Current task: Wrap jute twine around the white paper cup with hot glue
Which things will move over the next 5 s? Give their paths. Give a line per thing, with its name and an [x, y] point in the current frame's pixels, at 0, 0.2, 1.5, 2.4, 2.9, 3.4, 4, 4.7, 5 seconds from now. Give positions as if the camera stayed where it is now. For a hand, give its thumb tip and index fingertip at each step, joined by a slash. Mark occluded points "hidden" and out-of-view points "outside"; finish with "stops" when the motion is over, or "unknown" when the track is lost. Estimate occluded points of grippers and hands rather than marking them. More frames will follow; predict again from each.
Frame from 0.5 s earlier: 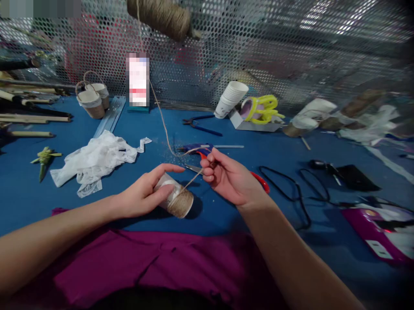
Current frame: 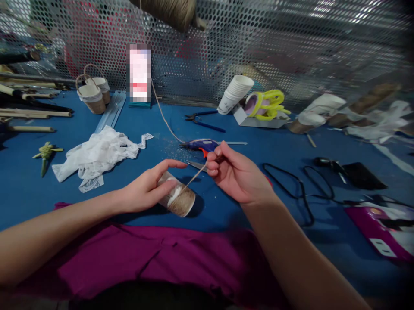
twine-wrapped white paper cup: [177, 196] [179, 198] [180, 195] [172, 176] [177, 175] [174, 173] [171, 176] [169, 176] [166, 174]
jute twine strand: [197, 142] [198, 143] [184, 156] [177, 150] [179, 146] [169, 141] [159, 139] [157, 139] [154, 137]
blue hot glue gun: [203, 146] [203, 146] [203, 146] [203, 146] [203, 146] [203, 146] [203, 146] [225, 153] [217, 170]
left hand: [176, 180]/[185, 168] [176, 184]/[186, 169] [176, 183]/[187, 171] [169, 160]/[174, 153] [175, 175]/[182, 156] [175, 171]/[178, 155] [169, 163]/[170, 165] [164, 158]/[167, 164] [162, 155]/[164, 162]
right hand: [218, 136]/[218, 153] [214, 140]/[214, 154] [192, 156]/[194, 167] [176, 183]/[181, 159] [190, 167]/[189, 163] [182, 188]/[184, 165] [207, 155]/[208, 146] [214, 164]/[215, 168] [206, 182]/[204, 187]

